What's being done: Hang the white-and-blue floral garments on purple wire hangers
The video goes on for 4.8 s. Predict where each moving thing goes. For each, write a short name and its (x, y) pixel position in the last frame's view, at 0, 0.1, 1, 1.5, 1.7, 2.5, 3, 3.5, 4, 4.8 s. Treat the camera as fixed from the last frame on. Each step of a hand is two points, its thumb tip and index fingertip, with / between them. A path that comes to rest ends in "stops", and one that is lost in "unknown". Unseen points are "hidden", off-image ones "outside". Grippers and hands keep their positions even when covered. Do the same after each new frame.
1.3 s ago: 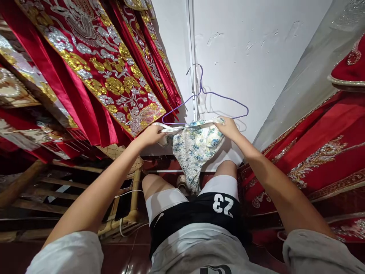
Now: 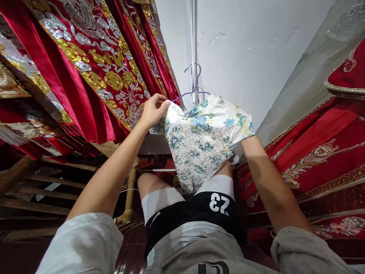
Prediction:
white-and-blue floral garment: (201, 141) (200, 142) (204, 148) (160, 182) (156, 166) (194, 145) (194, 140) (193, 144) (185, 134) (192, 134)
purple wire hanger: (200, 102) (199, 103) (199, 111) (175, 120) (170, 116) (188, 100) (192, 92) (192, 103) stops
left hand: (169, 103)/(168, 104) (168, 104)/(165, 105) (188, 103)/(190, 104) (190, 112)/(199, 109) (180, 108)/(186, 105) (163, 100)/(165, 99) (168, 92)/(171, 93) (162, 117)/(160, 117) (178, 144)/(177, 142) (195, 155)/(194, 155)

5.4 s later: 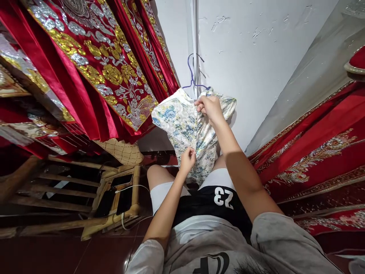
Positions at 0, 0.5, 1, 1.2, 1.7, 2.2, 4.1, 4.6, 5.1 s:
white-and-blue floral garment: (191, 131) (193, 136) (195, 135) (198, 136) (203, 156) (199, 151) (200, 133) (194, 140) (188, 188)
purple wire hanger: (194, 95) (194, 95) (194, 95) (194, 95) (194, 95) (194, 95) (191, 93) (172, 106) (186, 147)
left hand: (197, 152)/(195, 154) (192, 94)/(190, 99) (162, 133)/(163, 141) (172, 142)/(173, 144) (208, 140)/(209, 141) (188, 151)/(177, 156) (162, 98)/(164, 100) (165, 97)/(161, 104) (207, 137)/(205, 127)
right hand: (197, 97)/(194, 103) (195, 108)/(194, 115) (195, 146)/(193, 150) (196, 148)/(196, 154) (208, 132)/(194, 137) (206, 118)/(205, 114) unknown

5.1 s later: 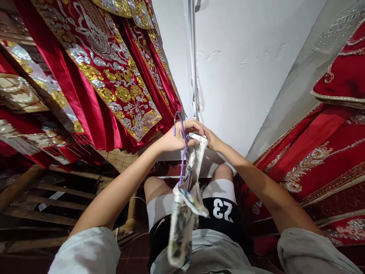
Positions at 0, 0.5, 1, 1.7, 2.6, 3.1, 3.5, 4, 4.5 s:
white-and-blue floral garment: (187, 196) (193, 141) (195, 146) (190, 143) (195, 141) (196, 145) (198, 138) (199, 157) (193, 167)
purple wire hanger: (185, 156) (206, 99) (194, 112) stops
left hand: (204, 147)/(202, 138) (151, 103)/(156, 108) (181, 147)/(177, 145) (182, 158)/(174, 153) (197, 161)/(197, 163) (188, 109)/(188, 113) (153, 134)/(156, 135) (172, 148)/(174, 151) (197, 151)/(195, 136)
right hand: (191, 138)/(188, 130) (229, 103)/(233, 112) (226, 119)/(224, 116) (196, 156)/(198, 161) (200, 111)/(200, 115) (198, 124)/(197, 131) (197, 151)/(198, 156) (209, 155)/(209, 162) (190, 155)/(188, 149)

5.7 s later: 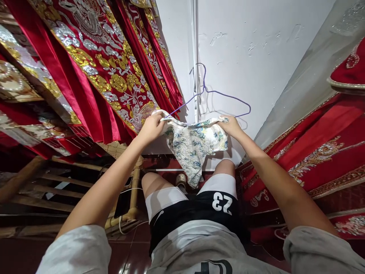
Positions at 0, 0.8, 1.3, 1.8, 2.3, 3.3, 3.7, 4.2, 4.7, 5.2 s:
white-and-blue floral garment: (195, 145) (204, 139) (196, 144) (210, 155) (167, 184) (201, 135) (200, 132) (200, 142) (194, 136) (187, 139)
purple wire hanger: (205, 103) (201, 102) (200, 103) (208, 117) (164, 114) (191, 102) (194, 86) (190, 102) stops
left hand: (167, 122)/(162, 126) (172, 103)/(173, 104) (183, 96)/(185, 100) (199, 105)/(198, 107) unknown
right hand: (215, 124)/(218, 127) (235, 103)/(231, 108) (218, 107)/(215, 103) (219, 118)/(218, 121) (190, 111)/(187, 107) (225, 90)/(237, 98) (230, 79)/(240, 90) (234, 104)/(231, 112) (204, 112)/(204, 100) (189, 152)/(193, 164)

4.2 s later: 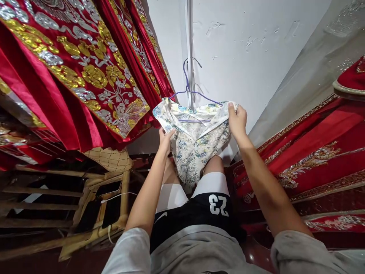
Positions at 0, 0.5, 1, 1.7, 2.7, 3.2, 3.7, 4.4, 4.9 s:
white-and-blue floral garment: (195, 143) (188, 137) (182, 141) (188, 143) (184, 134) (189, 134) (187, 128) (193, 168) (190, 157)
left hand: (175, 130)/(167, 125) (190, 153)/(187, 145) (179, 160)/(179, 152) (187, 171)/(175, 163) (192, 168)/(195, 170) (190, 110)/(191, 112) (134, 108)/(141, 113) (204, 149)/(209, 147) (173, 153)/(166, 158)
right hand: (230, 103)/(227, 112) (200, 113)/(199, 100) (184, 156)/(188, 167) (196, 168)/(201, 178) (189, 101)/(189, 111) (190, 108)/(192, 119) (189, 149)/(190, 156) (201, 131)/(197, 149) (204, 124)/(198, 115)

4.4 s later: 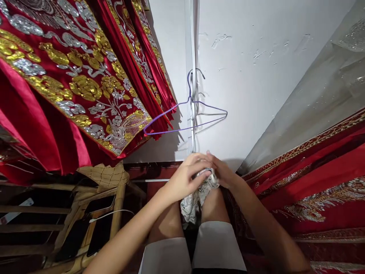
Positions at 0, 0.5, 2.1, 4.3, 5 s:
white-and-blue floral garment: (197, 194) (192, 175) (199, 151) (177, 147) (197, 147)
left hand: (211, 172)/(217, 169) (174, 170)/(165, 176) (150, 123)/(152, 126) (180, 172)/(176, 164) (190, 180)/(181, 169)
right hand: (206, 149)/(201, 168) (208, 138)/(202, 127) (245, 115)/(229, 121) (192, 165)/(192, 170) (191, 181)/(192, 193)

